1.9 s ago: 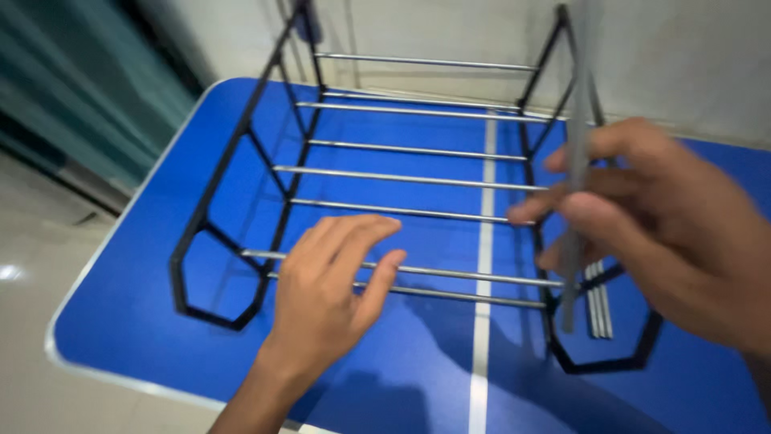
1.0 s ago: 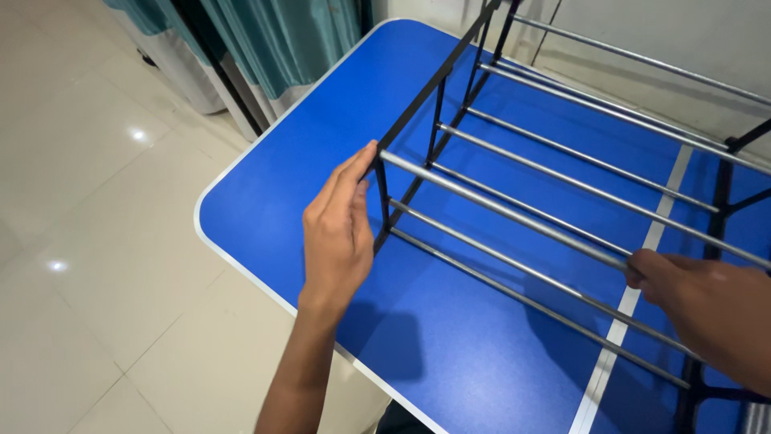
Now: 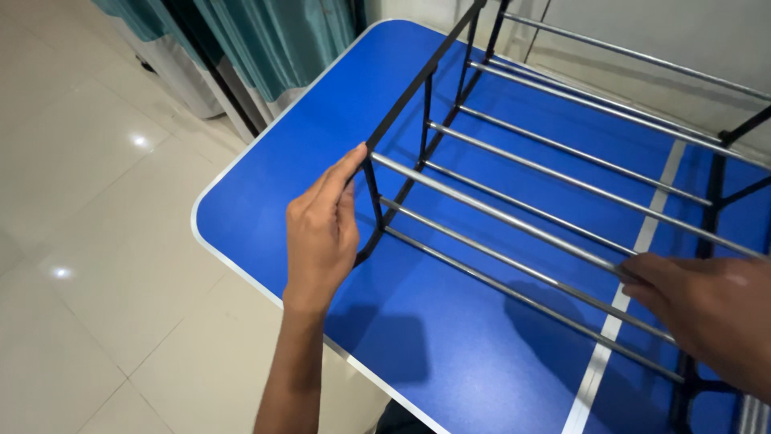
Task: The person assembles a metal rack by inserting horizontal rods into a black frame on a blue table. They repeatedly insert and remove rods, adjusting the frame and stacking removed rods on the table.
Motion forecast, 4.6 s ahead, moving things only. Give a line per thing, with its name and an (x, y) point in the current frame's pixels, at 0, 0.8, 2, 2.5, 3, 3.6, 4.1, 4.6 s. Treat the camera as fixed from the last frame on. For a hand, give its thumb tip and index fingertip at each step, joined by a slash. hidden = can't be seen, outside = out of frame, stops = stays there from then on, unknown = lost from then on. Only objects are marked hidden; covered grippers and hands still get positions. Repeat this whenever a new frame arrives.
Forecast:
black-framed metal rack: (572, 193) (601, 198) (629, 182) (620, 183) (612, 184) (604, 184) (604, 185) (594, 185)
silver metal rod: (572, 247) (556, 259) (524, 237) (518, 236) stops
left hand: (350, 180)/(363, 144) (589, 300)/(618, 262) (755, 325)/outside (746, 323)/outside (735, 319)/outside (726, 317)/outside (739, 325)/outside (736, 325)/outside
right hand: (621, 294)/(629, 282) (631, 307)/(622, 240) outside outside outside outside outside outside

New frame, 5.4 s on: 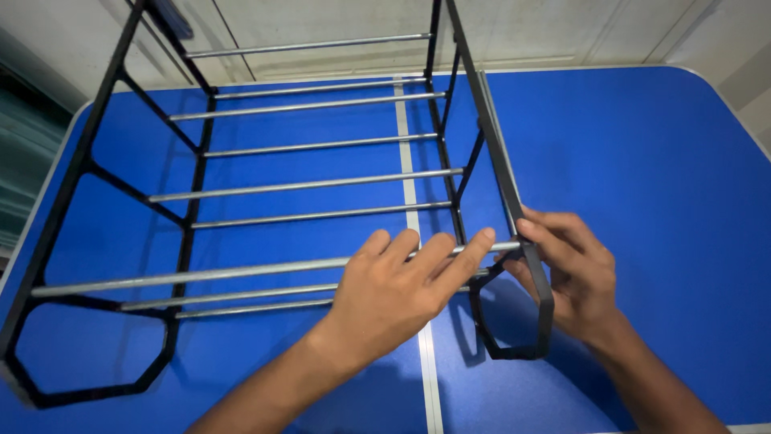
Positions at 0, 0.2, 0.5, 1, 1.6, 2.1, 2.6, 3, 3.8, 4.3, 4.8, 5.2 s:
black-framed metal rack: (304, 187) (289, 202) (290, 214) (292, 206) (292, 206) (292, 206) (292, 206) (255, 235) (215, 250) (210, 248) (235, 240) (235, 240)
silver metal rod: (284, 268) (267, 297) (261, 323) (284, 335) stops
silver metal rod: hidden (502, 160) (502, 160) (495, 168) (561, 158) (243, 38) (227, 147) (263, 190) (259, 186) (258, 182) (234, 198) (241, 187)
left hand: (455, 266)/(488, 232) (448, 285)/(482, 246) (458, 338)/(477, 273) (565, 178)/(550, 156) (535, 148)/(551, 108) (174, 31)/outside (19, 181)/outside (10, 255)/outside outside outside (262, 218)/(264, 146) (385, 189)/(396, 163)
right hand: (506, 261)/(517, 219) (498, 272)/(512, 230) (532, 291)/(536, 239) (502, 208)/(515, 197) (564, 194)/(562, 178) (395, 136)/(368, 100) (264, 166)/(285, 148) (314, 187)/(324, 186) (312, 177)/(329, 183) (305, 184)/(314, 172) (443, 135)/(428, 107) (466, 203)/(479, 159)

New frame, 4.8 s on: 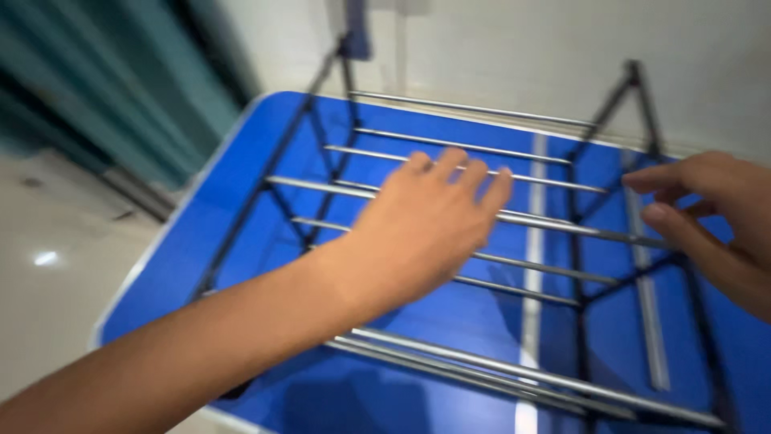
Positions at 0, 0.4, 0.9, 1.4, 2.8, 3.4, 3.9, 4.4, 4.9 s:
black-framed metal rack: (458, 265) (458, 265) (475, 229) (475, 228) (476, 241) (518, 220) stops
silver metal rod: (464, 210) (448, 204) (447, 202) (443, 204) (428, 236) (459, 272) stops
silver metal rod: (648, 271) (648, 271) (648, 271) (648, 271) (648, 271) (648, 271) (677, 254) outside (393, 65)
left hand: (461, 233)/(491, 174) (568, 239)/(589, 219) (558, 234)/(577, 217) (561, 238)/(576, 222) (581, 283)/(580, 260) (702, 229)/(701, 206) (717, 228)/(710, 197) (568, 41)/outside (257, 9)/outside
right hand: (651, 207)/(634, 178) (657, 277)/(673, 239) (670, 271)/(679, 236) (671, 268)/(684, 243) (678, 290)/(671, 253) (627, 262)/(643, 249) (647, 273)/(655, 261) (769, 162)/outside (484, 151)/(475, 147)

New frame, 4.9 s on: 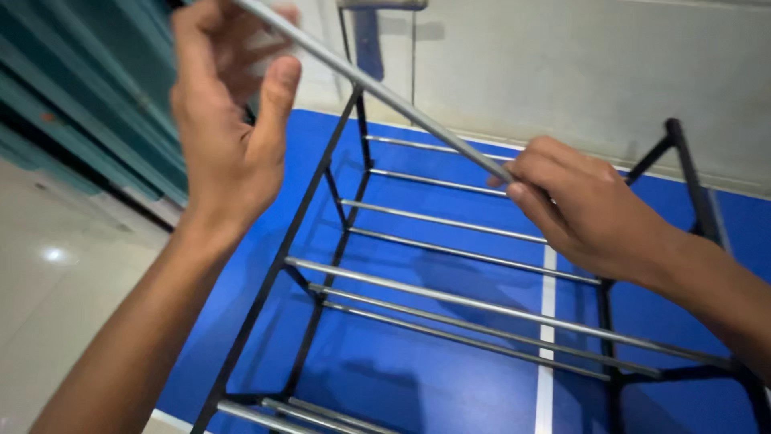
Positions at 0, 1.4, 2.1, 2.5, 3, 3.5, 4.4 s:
black-framed metal rack: (476, 319) (461, 318) (460, 319) (459, 316) (454, 314) (456, 313) (466, 314)
silver metal rod: (422, 121) (469, 221) (471, 220) (469, 218) (480, 204) (480, 196) (486, 200)
left hand: (296, 64)/(251, 15) (307, 178)/(307, 147) (302, 177)/(308, 146) (305, 175)/(307, 147) (302, 174)/(304, 147) (303, 176)/(306, 147) (306, 180)/(308, 149)
right hand: (507, 191)/(497, 186) (481, 223)/(465, 207) (484, 223)/(457, 200) (476, 221)/(458, 200) (490, 214)/(468, 194) (490, 202)/(473, 184) (466, 199)/(459, 186)

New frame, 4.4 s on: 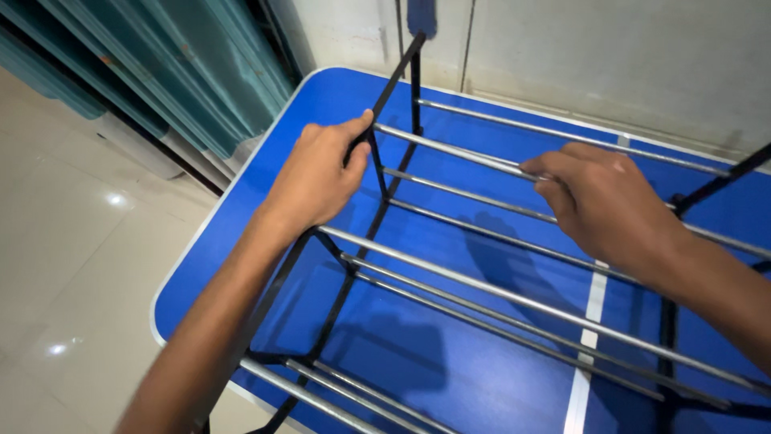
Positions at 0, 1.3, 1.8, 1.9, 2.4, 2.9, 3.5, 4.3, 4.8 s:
black-framed metal rack: (518, 307) (540, 258) (544, 255) (545, 253) (541, 253) (545, 252) (537, 229) stops
silver metal rod: (572, 188) (577, 166) (573, 165) (578, 164) (579, 157) (579, 154) (587, 182) stops
left hand: (362, 147)/(365, 114) (725, 237)/(715, 218) (681, 233)/(726, 215) (685, 233)/(754, 214) (687, 226)/(762, 204) (688, 220)/outside outside outside outside
right hand: (537, 185)/(528, 170) outside outside outside outside outside outside outside outside

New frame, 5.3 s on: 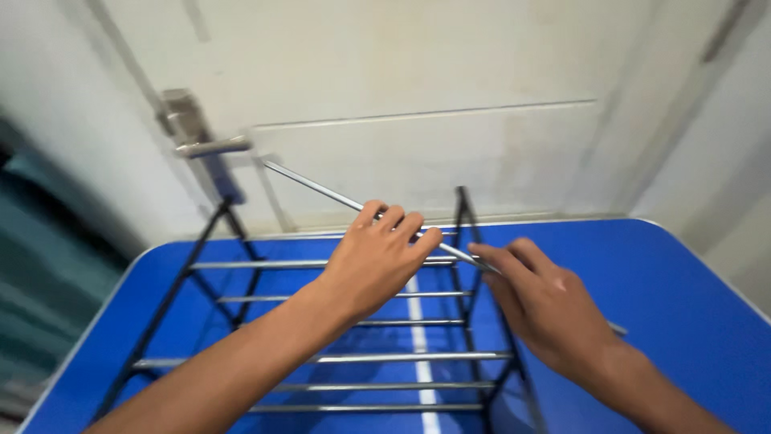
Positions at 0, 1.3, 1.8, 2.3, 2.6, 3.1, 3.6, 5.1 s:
black-framed metal rack: (337, 350) (337, 350) (346, 368) (353, 363) (357, 361) (358, 362) (358, 360) (351, 390)
silver metal rod: (446, 248) (373, 282) (366, 233) (376, 233) (381, 234) (385, 234) (384, 238) (375, 239)
left hand: (409, 251)/(426, 233) (290, 326)/(275, 257) (222, 251)/(213, 205) (223, 254)/(228, 231) (223, 257)/(229, 230) (226, 257)/(233, 226) (224, 258)/(229, 225) (265, 233)/(256, 198)
right hand: (490, 282)/(477, 252) (418, 288)/(395, 269) (382, 237)/(375, 228) (386, 245)/(378, 229) (389, 244)/(381, 229) (390, 244)/(379, 228) (387, 246)/(377, 231) (433, 220)/(430, 185)

